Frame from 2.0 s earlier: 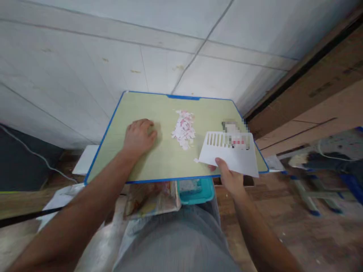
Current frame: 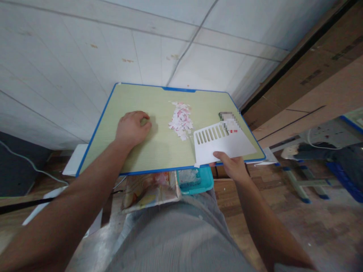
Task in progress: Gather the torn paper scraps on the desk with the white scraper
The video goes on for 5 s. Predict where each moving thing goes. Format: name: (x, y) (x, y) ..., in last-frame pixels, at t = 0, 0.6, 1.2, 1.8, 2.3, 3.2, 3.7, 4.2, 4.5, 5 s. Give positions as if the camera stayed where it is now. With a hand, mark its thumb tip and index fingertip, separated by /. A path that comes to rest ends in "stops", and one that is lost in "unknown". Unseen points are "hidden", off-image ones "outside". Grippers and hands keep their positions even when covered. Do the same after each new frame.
white slotted plastic scraper: (222, 143) (225, 138) (213, 125) (216, 124) (219, 132) (220, 132) (219, 133) (219, 134) (219, 135) (224, 137)
right hand: (212, 152)/(215, 153) (214, 145)/(216, 153) (199, 131)/(199, 140) (202, 128)/(201, 138) (206, 138)/(204, 147) (205, 139)/(205, 153) (206, 139)/(206, 144) (206, 139)/(206, 151) (206, 139)/(206, 147) (208, 142)/(209, 149)

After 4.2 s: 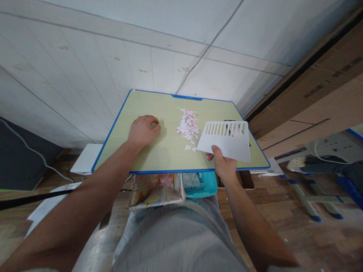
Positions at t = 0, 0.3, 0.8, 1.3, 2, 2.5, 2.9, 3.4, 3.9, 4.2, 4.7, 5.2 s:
white slotted plastic scraper: (225, 140) (224, 140) (229, 143) (220, 145) (223, 147) (227, 145) (225, 140) (224, 144) (221, 145) (220, 146) (225, 139) (220, 133)
left hand: (157, 126)/(159, 125) (157, 126)/(159, 125) (157, 125)/(159, 125) (157, 125)/(159, 125) (157, 125)/(158, 125) (157, 126)/(158, 125) (157, 125)/(159, 125) (157, 125)/(158, 125) (157, 125)/(159, 125) (157, 126)/(159, 125) (158, 123)/(157, 121) (154, 115)/(154, 111)
right hand: (212, 144)/(211, 155) (212, 144)/(212, 152) (214, 147)/(214, 154) (207, 149)/(209, 165) (212, 154)/(215, 163) (215, 152)/(218, 161) (212, 146)/(212, 153) (211, 150)/(213, 160) (209, 152)/(214, 160) (209, 154)/(214, 161) (212, 144)/(213, 149) (207, 139)/(209, 150)

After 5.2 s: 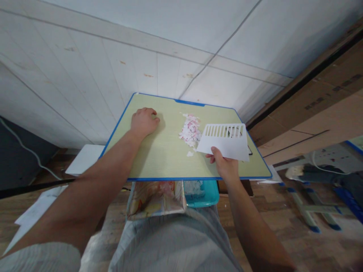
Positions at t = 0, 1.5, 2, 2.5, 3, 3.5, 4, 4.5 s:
white slotted plastic scraper: (224, 141) (224, 150) (228, 147) (238, 142) (235, 144) (218, 152) (202, 155) (203, 155)
right hand: (211, 146)/(212, 157) (213, 159)/(217, 167) (218, 156)/(221, 161) (222, 143)/(221, 150) (221, 147)/(220, 156) (204, 158)/(207, 171) (190, 163)/(195, 178) (191, 164)/(194, 175)

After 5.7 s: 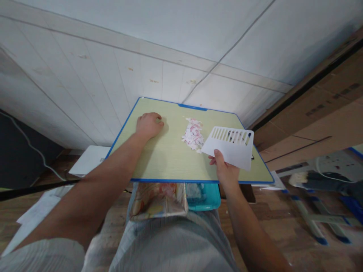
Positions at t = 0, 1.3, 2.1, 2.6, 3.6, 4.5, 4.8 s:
white slotted plastic scraper: (229, 146) (228, 143) (222, 144) (217, 155) (215, 152) (210, 158) (211, 156)
right hand: (215, 148)/(212, 160) (215, 147)/(214, 158) (208, 148)/(209, 164) (204, 160)/(204, 175) (202, 157)/(204, 173) (197, 164)/(200, 180) (198, 161)/(200, 176)

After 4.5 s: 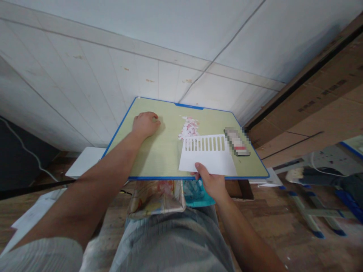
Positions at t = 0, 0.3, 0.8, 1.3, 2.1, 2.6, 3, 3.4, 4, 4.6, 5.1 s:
white slotted plastic scraper: (206, 155) (207, 153) (208, 149) (205, 149) (209, 152) (200, 154) (198, 154) (197, 153) (193, 146) (190, 151) (194, 152)
right hand: (194, 160)/(197, 177) (195, 158)/(197, 173) (195, 155)/(196, 162) (194, 157)/(194, 165) (196, 159)/(199, 169) (188, 161)/(190, 175) (188, 161)/(189, 167) (188, 161)/(190, 163) (182, 155)/(183, 160) (180, 160)/(182, 162) (182, 161)/(186, 167)

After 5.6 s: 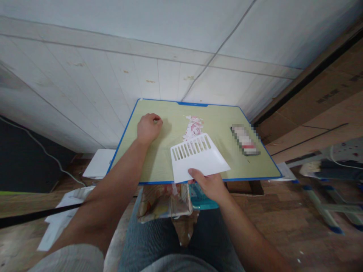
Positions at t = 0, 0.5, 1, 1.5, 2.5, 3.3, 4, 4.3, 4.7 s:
white slotted plastic scraper: (197, 158) (240, 154) (228, 144) (228, 145) (232, 152) (236, 142) (231, 142) (235, 142) (233, 147)
left hand: (159, 121)/(161, 121) (160, 122)/(162, 122) (162, 127)/(163, 123) stops
right hand: (186, 170)/(190, 175) (226, 154)/(226, 162) (214, 150)/(216, 159) (215, 152)/(218, 161) (221, 161)/(224, 165) (223, 147)/(225, 150) (218, 147)/(220, 156) (221, 146)/(222, 152) (220, 155)/(223, 165)

